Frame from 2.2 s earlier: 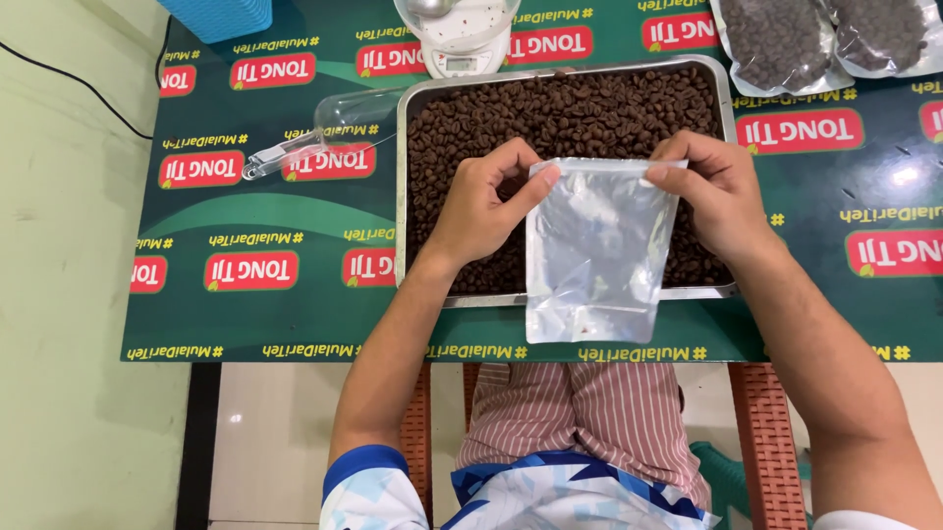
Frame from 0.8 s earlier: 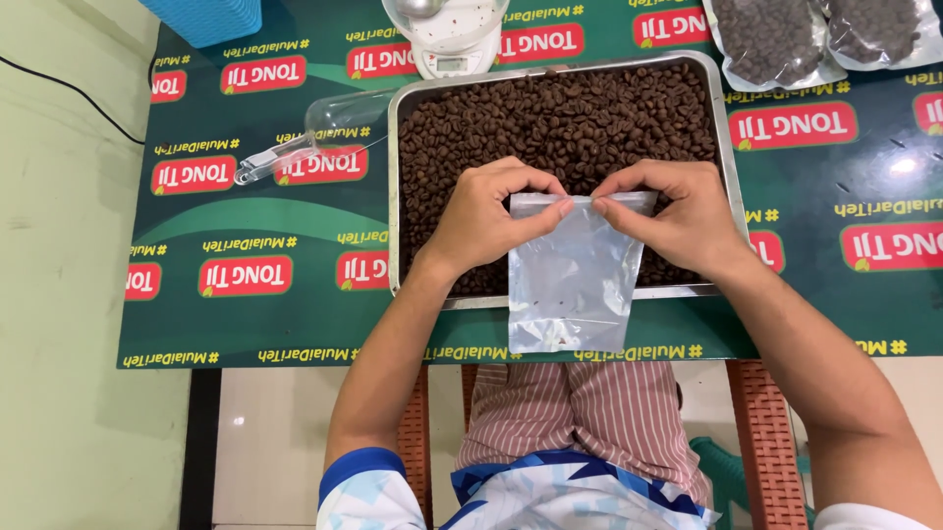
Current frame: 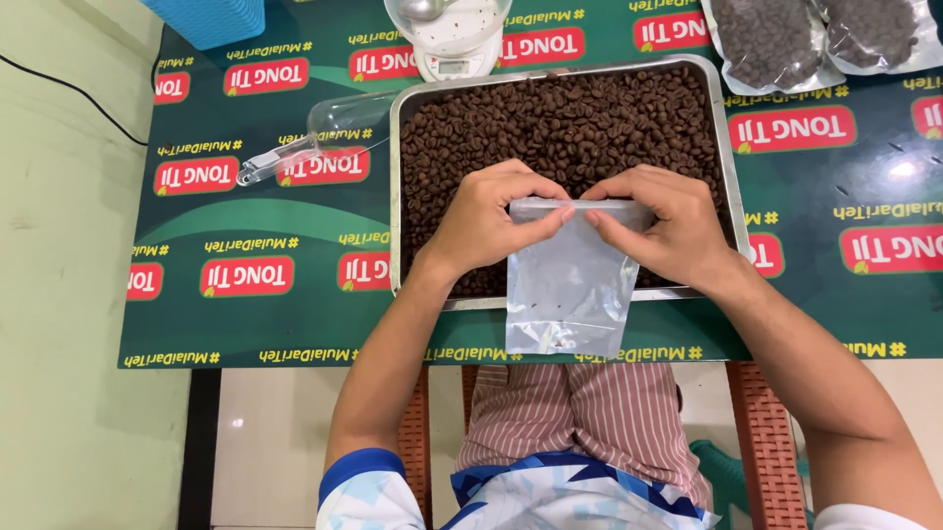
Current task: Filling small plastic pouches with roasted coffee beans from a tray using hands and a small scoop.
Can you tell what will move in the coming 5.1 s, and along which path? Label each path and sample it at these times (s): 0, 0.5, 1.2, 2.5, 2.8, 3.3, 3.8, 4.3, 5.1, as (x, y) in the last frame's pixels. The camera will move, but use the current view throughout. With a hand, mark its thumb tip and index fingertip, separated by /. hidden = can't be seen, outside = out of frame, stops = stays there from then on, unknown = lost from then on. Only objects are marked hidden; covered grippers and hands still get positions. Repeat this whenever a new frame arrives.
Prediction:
empty clear and silver zip pouch: (572, 277) (574, 283) (573, 263) (709, 257) (924, 329) outside outside outside outside
clear zip pouch for coffee beans: (765, 34) (765, 34) (765, 34) (765, 34) (765, 34) (765, 34) (765, 34) (765, 34) (807, 187)
left hand: (568, 211)/(568, 202) (570, 217)/(570, 207) (558, 189)/(551, 188) (632, 289)/(632, 243) (821, 324)/(807, 273) outside outside (839, 191)/(824, 153) (808, 300)/(838, 232)
right hand: (587, 207)/(587, 202) (586, 211)/(586, 210) (608, 188)/(616, 191) (831, 223)/(833, 214) outside outside outside (807, 117)/(813, 85) (830, 222)/(883, 196)

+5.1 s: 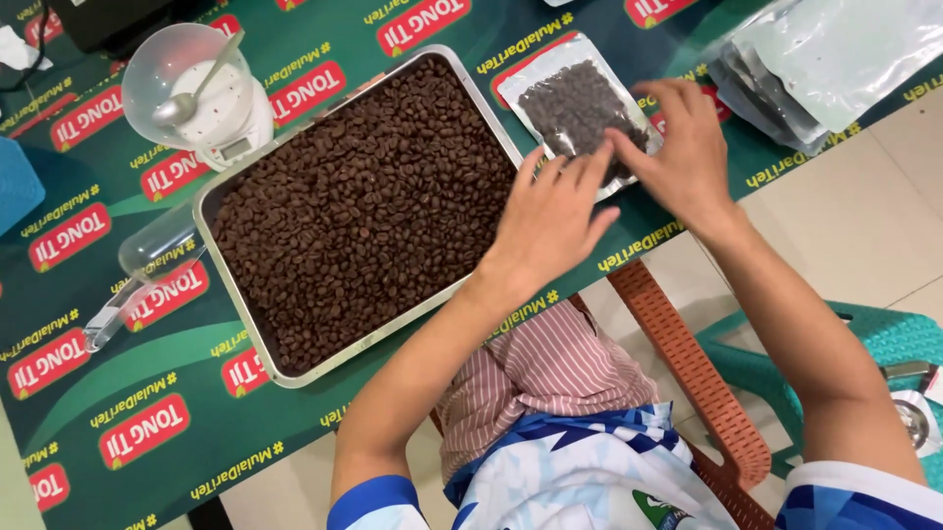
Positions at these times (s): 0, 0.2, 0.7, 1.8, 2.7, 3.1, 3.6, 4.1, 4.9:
clear zip pouch for coffee beans: (579, 113) (595, 123) (571, 94) (336, 146) (335, 215) (340, 182) (383, 218) (386, 212) (371, 259)
left hand: (616, 211)/(606, 147) (615, 236)/(608, 188) (466, 217)/(465, 168) (332, 228)/(275, 198) (358, 274)/(312, 215) (367, 274)/(322, 209) (369, 283)/(366, 230) (391, 294)/(372, 232) (381, 314)/(382, 303)
right hand: (608, 136)/(635, 96) (604, 164)/(642, 100) (577, 156)/(580, 87) (412, 121)/(362, 109) (354, 293)/(307, 237) (359, 296)/(321, 252) (360, 312)/(336, 259) (377, 304)/(343, 271) (387, 317)/(350, 281)

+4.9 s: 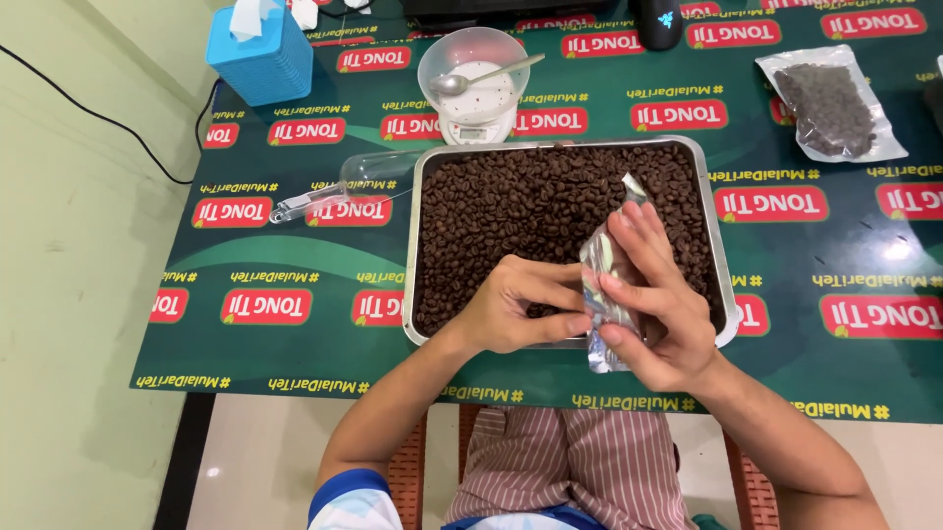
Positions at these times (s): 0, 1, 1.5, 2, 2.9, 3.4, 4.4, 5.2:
clear zip pouch for coffee beans: (610, 272) (611, 297) (602, 348) (569, 428) (602, 395) (603, 298) (708, 96) (677, 141)
left hand: (592, 323)/(597, 314) (599, 328)/(592, 320) (585, 415)/(584, 410) (564, 445)/(536, 440) (628, 510)/(573, 312) (648, 340)/(588, 245) (493, 187)/(486, 162) (523, 224)/(515, 180)
right hand: (597, 329)/(595, 280) (588, 348)/(633, 322) (603, 417)/(603, 400) (588, 455)/(594, 450) (645, 361)/(663, 397) (698, 298)/(666, 288) (778, 123)/(730, 108) (726, 159)/(743, 126)

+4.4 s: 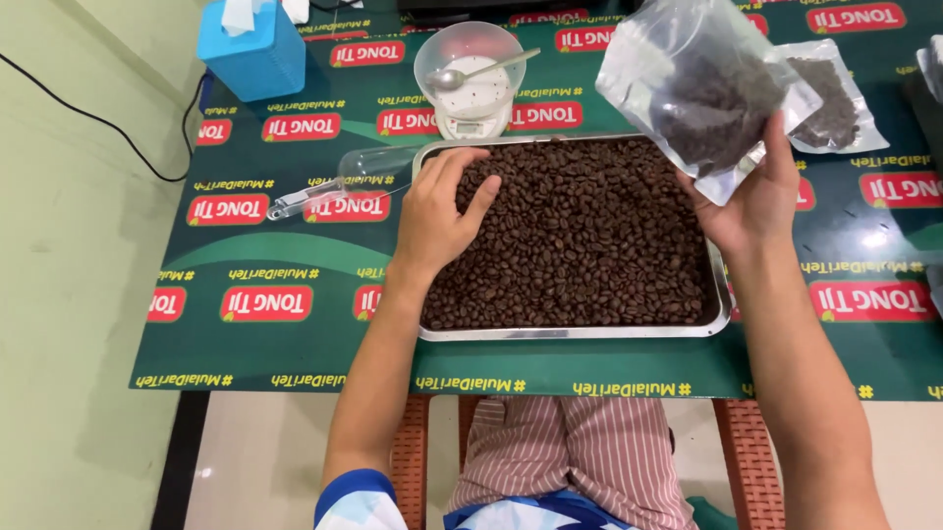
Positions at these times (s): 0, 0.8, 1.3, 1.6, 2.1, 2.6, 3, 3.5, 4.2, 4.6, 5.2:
clear zip pouch for coffee beans: (704, 91) (674, 135) (671, 140) (677, 140) (681, 140) (686, 139) (683, 141) (686, 136) (695, 130) (692, 133) (702, 133)
left hand: (497, 182)/(488, 158) (526, 218)/(516, 175) (526, 219)/(517, 179) (526, 219)/(517, 182) stops
right hand: (773, 118)/(725, 103) (722, 152)/(737, 120) (721, 155)/(741, 122) (724, 154)/(747, 127) (728, 156)/(752, 125) (734, 156)/(759, 125) (736, 159)/(769, 126) (736, 156)/(770, 124) (742, 153)/(783, 126) (754, 151)/(771, 127) (761, 145)/(783, 122)

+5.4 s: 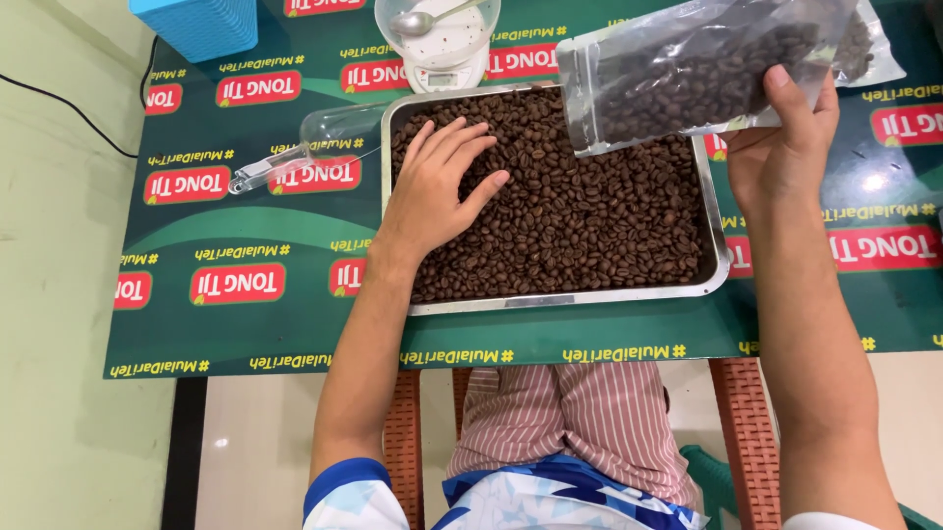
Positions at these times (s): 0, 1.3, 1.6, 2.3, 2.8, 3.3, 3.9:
clear zip pouch for coffee beans: (700, 68) (713, 67) (722, 64) (735, 61) (729, 63) (734, 70) (759, 76)
right hand: (770, 76)/(789, 50) (782, 73)/(811, 46) (790, 65)/(830, 38) (802, 61)/(839, 32) (795, 64)/(836, 29) (804, 61)/(842, 31) (838, 56)/(866, 26)

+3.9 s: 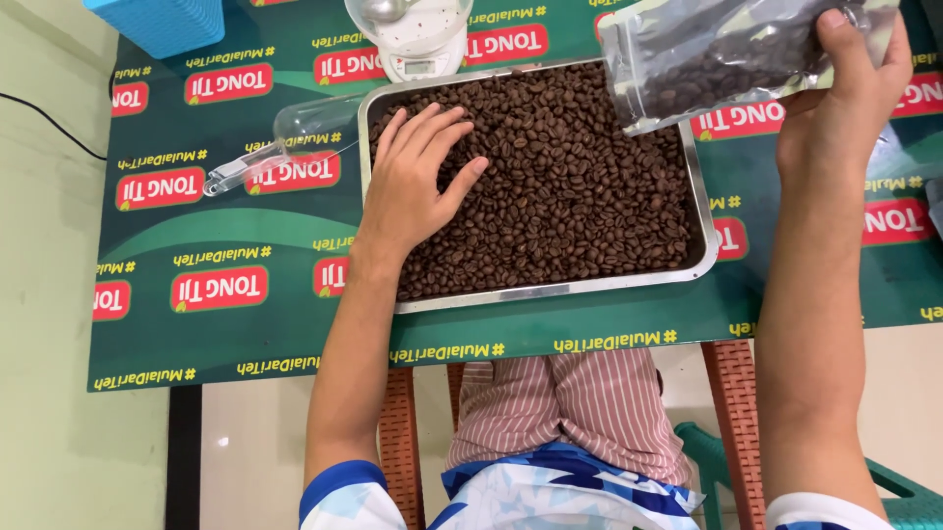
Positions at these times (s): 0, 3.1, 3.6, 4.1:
clear zip pouch for coffee beans: (744, 52) hidden hidden (463, 49)
left hand: (484, 162)/(472, 126) (481, 155)/(477, 135) (454, 142)/(433, 89) (419, 119)/(421, 114)

